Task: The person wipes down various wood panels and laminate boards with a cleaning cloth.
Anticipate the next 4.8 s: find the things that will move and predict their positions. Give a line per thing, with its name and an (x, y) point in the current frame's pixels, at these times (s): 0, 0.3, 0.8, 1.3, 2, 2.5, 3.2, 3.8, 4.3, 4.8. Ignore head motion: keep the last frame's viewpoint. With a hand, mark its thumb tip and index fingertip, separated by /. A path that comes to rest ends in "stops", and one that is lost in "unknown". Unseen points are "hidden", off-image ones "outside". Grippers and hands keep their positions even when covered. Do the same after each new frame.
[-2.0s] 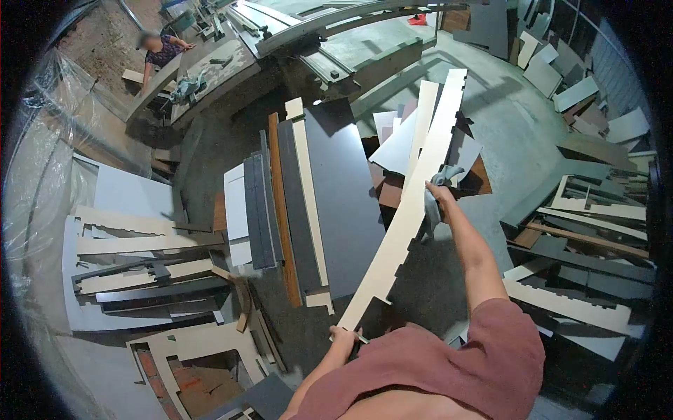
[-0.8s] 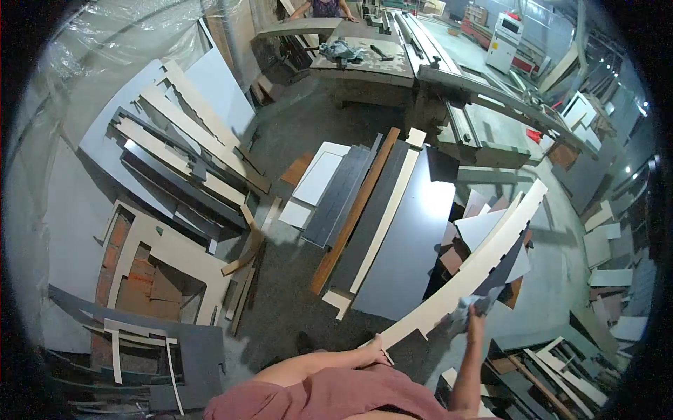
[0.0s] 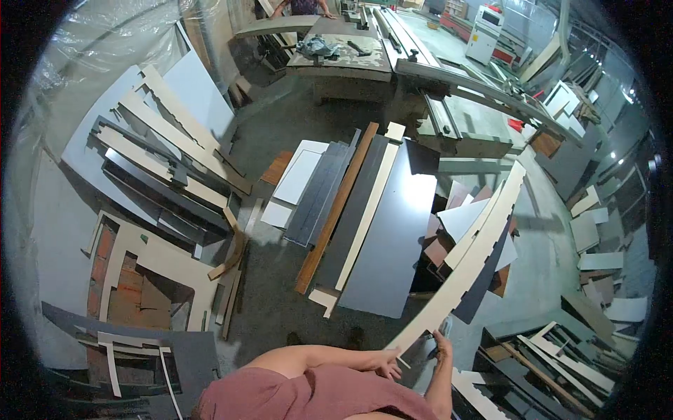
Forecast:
light blue cleaning cloth: (444, 329) (449, 328) (446, 350) (416, 341) (366, 324) (380, 304) (350, 300) (321, 236) (269, 194) (238, 186)
long dark gray panel with end prongs: (356, 211) (356, 211) (356, 211) (356, 211) (354, 209) (356, 205) (348, 213) (318, 219) (273, 187) (235, 177)
left hand: (400, 347)/(399, 368) (372, 326)/(382, 339) (292, 307)/(306, 311) (292, 306)/(300, 312) (327, 285)/(315, 278) (328, 284)/(314, 275) (302, 279)/(300, 282) (254, 274)/(252, 275) (173, 184)/(189, 186) (161, 169)/(169, 165)
right hand: (435, 331)/(432, 334) (442, 330)/(438, 334) (453, 342)/(451, 342) (377, 412)/(376, 414) (357, 337)/(361, 336) (374, 318)/(377, 316) (340, 302)/(346, 306) (311, 232)/(312, 241) (259, 184)/(256, 187) (227, 188)/(232, 194)

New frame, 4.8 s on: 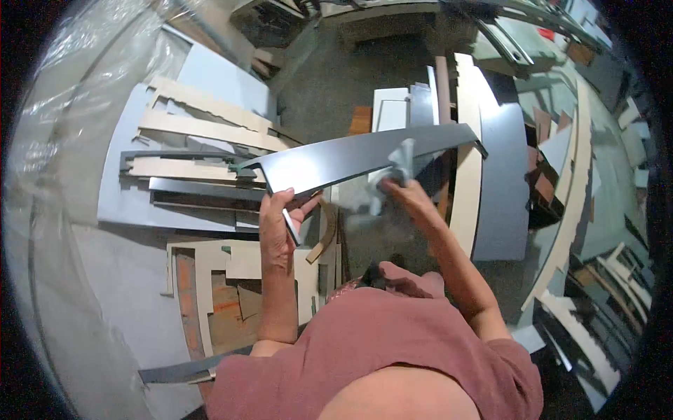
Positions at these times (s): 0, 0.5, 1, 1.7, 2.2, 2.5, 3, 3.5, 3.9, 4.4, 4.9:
light blue cleaning cloth: (393, 171) (366, 147) (479, 132) (519, 192) (422, 172) (441, 180) (419, 167) (473, 178) (486, 179) (511, 192) (499, 205)
long dark gray panel with end prongs: (357, 155) (423, 129) (441, 133) (428, 147) (462, 167) (479, 163) (467, 168) (424, 171) (438, 175) (458, 180) (428, 177)
left hand: (290, 189)/(291, 176) (320, 198)/(303, 167) (352, 195)/(306, 163) (324, 181)/(302, 159) (348, 179)/(334, 159) (360, 181)/(362, 155) (346, 160)/(370, 136) (319, 162)/(320, 147) (331, 171)/(322, 162) (393, 185)/(377, 176) (306, 168)/(304, 156)
right hand: (385, 178)/(383, 182) (358, 179)/(360, 131) (477, 132)/(484, 130) (522, 194)/(518, 190) (443, 192)/(445, 177) (469, 177)/(471, 160) (416, 185)/(417, 164) (481, 186)/(480, 176) (492, 187)/(494, 175) (503, 204)/(515, 196) (499, 193)/(489, 192)

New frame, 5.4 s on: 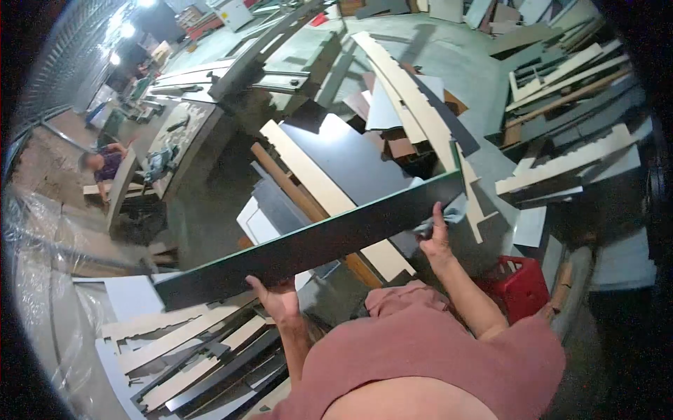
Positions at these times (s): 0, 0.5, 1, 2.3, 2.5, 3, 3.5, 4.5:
light blue cleaning cloth: (448, 214) (534, 270) (519, 231) (510, 186) (507, 183) (435, 197) (427, 210) (311, 197)
long dark gray panel with end prongs: (321, 241) (400, 178) (435, 143) (424, 100) stops
dark blue-gray textured board: (280, 210) (280, 210) (280, 210) (280, 210) (280, 210) (291, 229) (283, 231) (330, 192)
left hand: (247, 286)/(261, 265) (340, 141)/(355, 141) (404, 97)/(412, 106) (372, 243)/(375, 252) (376, 252)/(379, 259) (328, 270)/(335, 277) (306, 268)/(315, 265) (289, 252)/(290, 248)
right hand: (441, 208)/(431, 208) (547, 252)/(535, 247) (517, 218)/(510, 227) (512, 165)/(508, 175) (507, 163)/(505, 173) (433, 197)/(437, 191) (422, 216)/(427, 212) (312, 213)/(304, 193)

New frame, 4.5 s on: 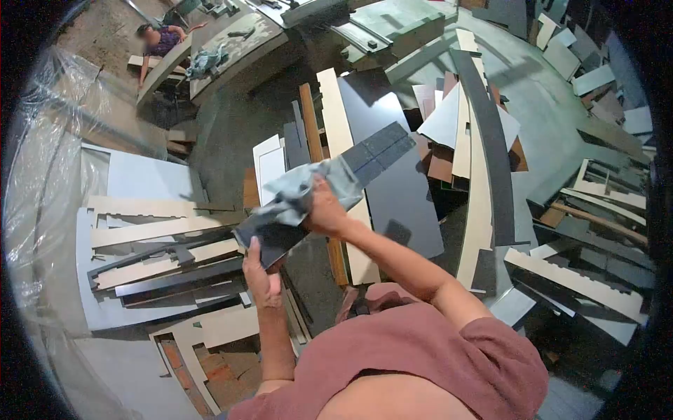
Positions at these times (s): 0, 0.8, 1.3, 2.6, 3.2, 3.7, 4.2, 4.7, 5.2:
light blue cleaning cloth: (307, 190) (419, 178) (347, 207) (346, 209) (398, 213) (342, 264) (424, 216) (410, 232) (401, 237)
dark blue-gray textured board: (334, 189) (331, 208) (338, 188) (256, 207) (239, 241) (230, 247) (215, 241) (237, 234) (256, 218)
left hand: (252, 242)/(259, 233) (233, 271)/(242, 260) (253, 272)/(261, 260) (271, 221)/(279, 204) (186, 264)/(197, 235) (187, 263)/(197, 235) (193, 261)/(201, 234) (204, 250)/(218, 221) (229, 234)/(244, 212)
right hand: (299, 208)/(302, 183) (428, 163)/(414, 155) (373, 171)/(352, 168) (330, 231)/(335, 219) (388, 212)/(384, 211) (381, 226)/(369, 230) (433, 214)/(419, 208) (401, 247)/(401, 236) (393, 267)/(394, 253)

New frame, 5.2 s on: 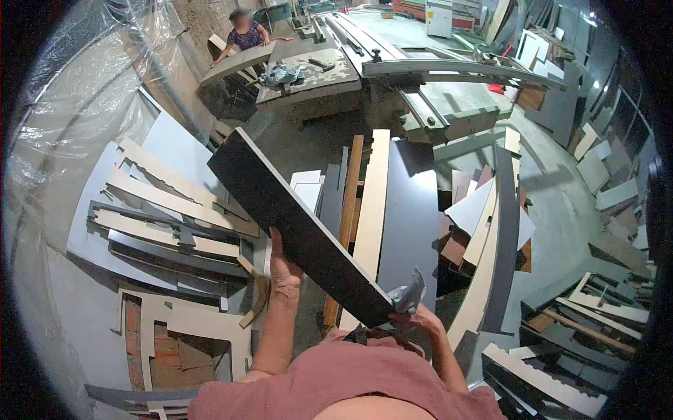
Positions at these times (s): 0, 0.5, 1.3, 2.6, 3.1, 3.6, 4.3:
light blue cleaning cloth: (407, 294) (417, 298) (468, 326) (484, 302) (414, 279) (371, 279) (316, 276)
dark blue-gray textured board: (300, 231) (318, 220) (434, 255) (499, 234) stops
left hand: (273, 233)/(288, 222) (288, 218)/(307, 210) (409, 253)/(414, 261) (333, 300)/(339, 304) (381, 293)/(383, 295) (359, 267)/(371, 277) (303, 276)/(308, 281)
right hand: (392, 317)/(395, 307) (393, 314)/(395, 312) (455, 324)/(448, 321) (502, 288)/(507, 295) (410, 306)/(419, 301) (384, 291)/(381, 286) (344, 276)/(344, 275)

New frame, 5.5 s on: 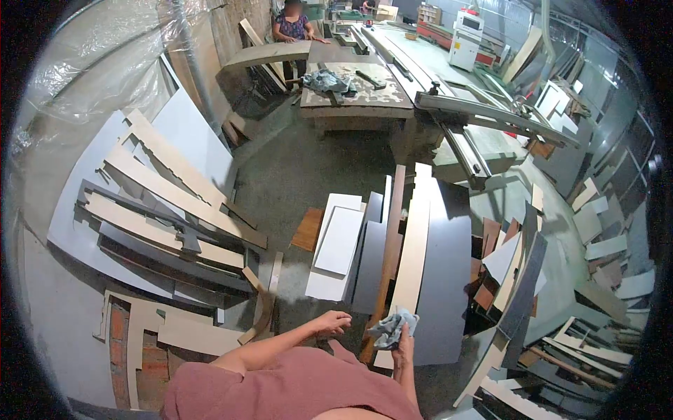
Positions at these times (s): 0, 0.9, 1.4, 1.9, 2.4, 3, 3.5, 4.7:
light blue cleaning cloth: (392, 328) (427, 349) (424, 358) (428, 364) (425, 364) (426, 371) (432, 378) (434, 314)
short gray panel with narrow extension: (371, 260) (371, 260) (371, 260) (371, 260) (371, 260) (371, 260) (370, 268) (392, 258)
left hand: (349, 320)/(351, 320) (332, 351)/(330, 357) (356, 361)/(354, 363) (361, 355)/(356, 355) (362, 359)/(360, 359) (355, 344)/(351, 347) (362, 303)/(358, 309) (369, 314)/(359, 303)
right hand: (408, 323)/(400, 320) (445, 345)/(430, 342) (435, 354)/(428, 354) (438, 362)/(432, 362) (433, 363)/(429, 361) (434, 371)/(430, 371) (439, 377)/(436, 378) (427, 335)/(435, 315)

